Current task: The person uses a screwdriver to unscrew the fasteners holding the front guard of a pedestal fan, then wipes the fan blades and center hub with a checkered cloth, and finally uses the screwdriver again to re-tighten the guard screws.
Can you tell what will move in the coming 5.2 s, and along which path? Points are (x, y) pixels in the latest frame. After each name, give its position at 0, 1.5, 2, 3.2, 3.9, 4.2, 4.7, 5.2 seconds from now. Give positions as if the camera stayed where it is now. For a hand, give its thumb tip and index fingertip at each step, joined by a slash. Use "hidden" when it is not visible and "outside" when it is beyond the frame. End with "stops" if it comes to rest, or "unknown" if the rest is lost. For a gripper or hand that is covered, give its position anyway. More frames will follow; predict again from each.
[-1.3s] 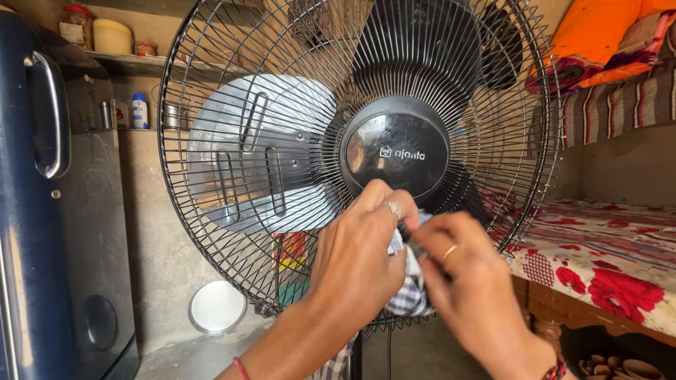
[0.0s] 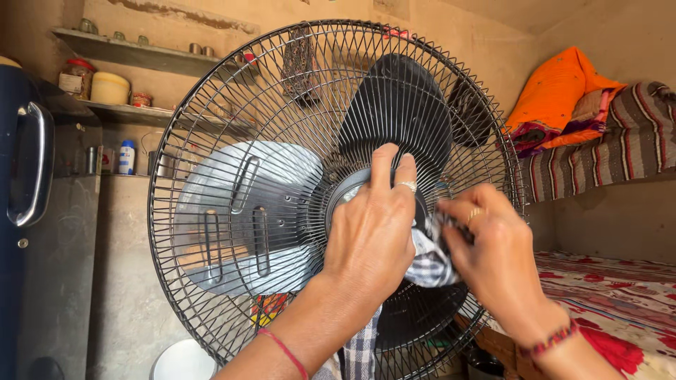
blue and white checkered cloth: (426, 264) (408, 267) (360, 294) (396, 228) (452, 249) (475, 287) (469, 285) (452, 316)
left hand: (390, 217)/(398, 161) (381, 223)/(368, 121) (341, 238)/(335, 135) (361, 192)/(364, 108) (418, 227)/(434, 192) (455, 245)/(468, 221) (435, 260)/(448, 243) (426, 272)/(446, 239)
right hand: (448, 226)/(444, 205) (438, 218)/(433, 198) (355, 225)/(341, 208) (415, 179)/(420, 165) (499, 211)/(504, 190) (500, 240)/(506, 223) (516, 257)/(525, 247) (482, 272)/(493, 257)

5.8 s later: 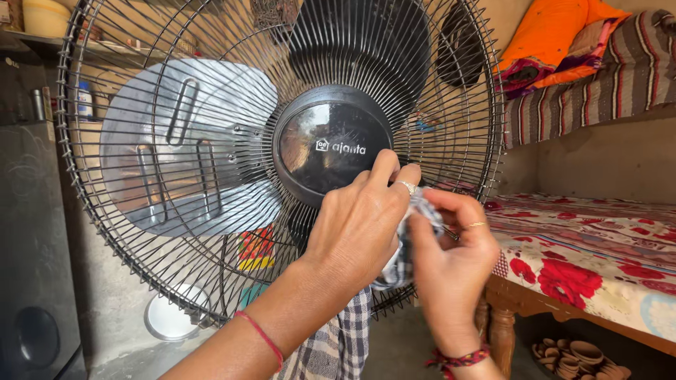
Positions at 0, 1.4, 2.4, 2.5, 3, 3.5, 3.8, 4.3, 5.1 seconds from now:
blue and white checkered cloth: (395, 270) (393, 282) (384, 276) (387, 271) (361, 305) (391, 289) (402, 277) (360, 270) (383, 286)
left hand: (388, 214)/(407, 176) (367, 233)/(387, 202) (368, 227)/(384, 203) (365, 226)/(380, 201) (398, 180)/(376, 148) (415, 205)/(387, 185) (402, 207)/(377, 198) (339, 223)/(355, 191) (362, 237)/(376, 204)
right hand: (417, 219)/(428, 202) (429, 242)/(442, 226) (411, 206)/(418, 192) (417, 213)/(423, 198) (401, 201)/(406, 191) (411, 209)/(411, 193) (435, 227)/(429, 211) (382, 243)/(382, 215) (403, 247)/(394, 234)

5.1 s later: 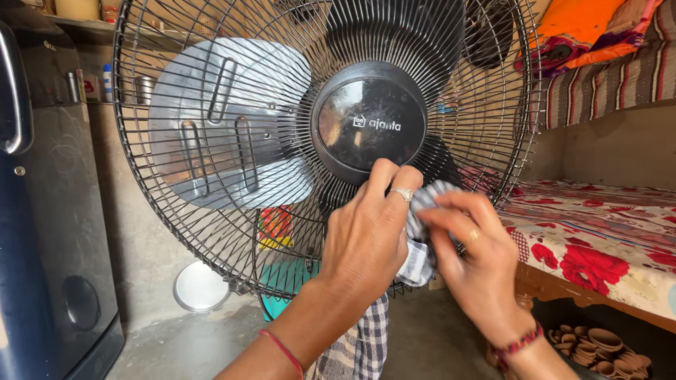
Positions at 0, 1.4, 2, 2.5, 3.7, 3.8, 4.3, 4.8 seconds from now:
blue and white checkered cloth: (415, 262) (430, 267) (435, 259) (445, 264) (416, 291) (411, 285) (393, 298) (364, 280)
left hand: (396, 214)/(412, 182) (416, 215)/(430, 184) (415, 213)/(427, 181) (426, 216)/(440, 182) (395, 238)/(413, 203) (391, 230)/(408, 195) (373, 237)/(380, 207) (343, 227)/(348, 195)
right hand: (434, 226)/(427, 213) (441, 228)/(434, 216) (453, 216)/(446, 204) (469, 231)/(463, 216) (436, 275)/(425, 255) (429, 248)/(423, 231) (410, 287)/(399, 270) (383, 249)/(374, 227)

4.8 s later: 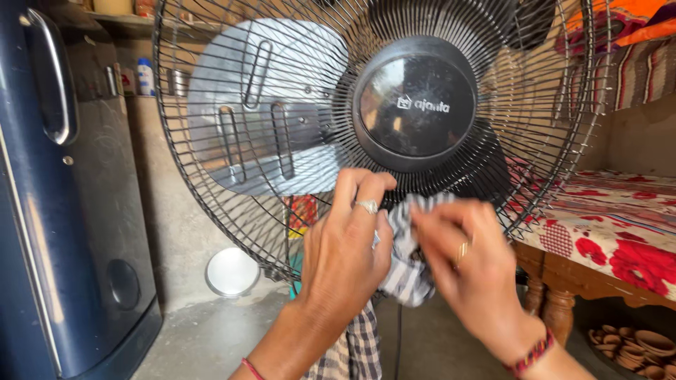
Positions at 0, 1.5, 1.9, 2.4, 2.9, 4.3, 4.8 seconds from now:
blue and white checkered cloth: (404, 272) (391, 248) (393, 250) (348, 236) (393, 245) (348, 232) (378, 229)
left hand: (381, 217)/(388, 183) (356, 193)/(362, 150) (364, 187)/(370, 139) (325, 168)/(326, 118) (360, 181)/(365, 131) (318, 172)/(316, 123) (335, 176)/(336, 129)
right hand: (423, 240)/(415, 217) (426, 213)/(415, 188) (415, 204)/(402, 185) (358, 180)/(341, 157) (430, 209)/(419, 185) (344, 151)/(338, 134) (421, 200)/(409, 180)

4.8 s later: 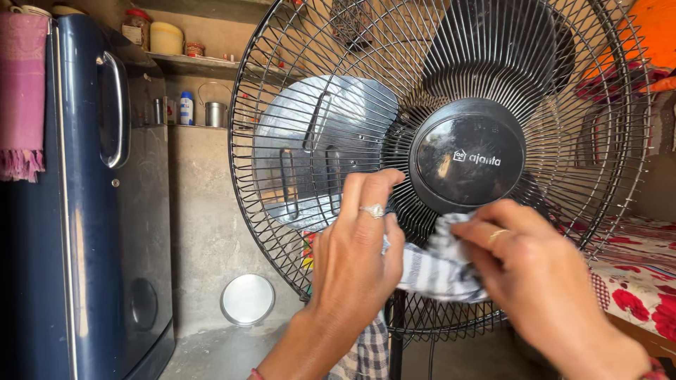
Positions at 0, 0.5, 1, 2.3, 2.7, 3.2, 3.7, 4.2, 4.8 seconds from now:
blue and white checkered cloth: (428, 272) (411, 283) (424, 284) (446, 305) (439, 326) (455, 321) (416, 312) (367, 295) (392, 307)
left hand: (389, 219)/(394, 176) (395, 196)/(403, 154) (425, 192)/(434, 165) (432, 216)/(432, 195) (442, 232)/(441, 209) (467, 269)/(439, 252) (381, 375)/(356, 324) (319, 278)/(323, 263) (384, 308)/(361, 267)
right hand: (469, 246)/(457, 225) (413, 210)/(406, 194) (440, 233)/(436, 210) (472, 255)/(451, 233) (457, 290)/(442, 274) (471, 286)/(460, 269) (507, 249)/(496, 226) (464, 268)/(451, 242) (431, 291)/(412, 268)

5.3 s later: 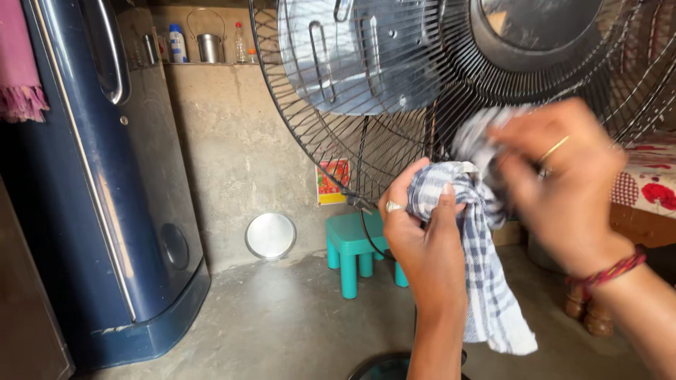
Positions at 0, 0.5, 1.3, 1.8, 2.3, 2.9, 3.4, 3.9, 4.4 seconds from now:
blue and white checkered cloth: (468, 201) (480, 183) (449, 215) (459, 218) (455, 199) (461, 191) (437, 190) (411, 200) (427, 200)
left hand: (449, 188)/(427, 159) (464, 183)/(439, 156) (438, 198)/(421, 171) (449, 203)/(434, 174) (446, 186)/(426, 157) (443, 172)/(421, 151) (411, 174)/(392, 157) (390, 185)/(371, 170) (407, 189)/(385, 169)
right hand: (510, 152)/(501, 133) (569, 145)/(557, 120) (504, 223)/(508, 203) (497, 224)/(501, 212) (487, 199)/(482, 182) (489, 170)/(489, 153) (490, 151)/(486, 137) (473, 176)/(465, 151) (476, 187)/(465, 166)

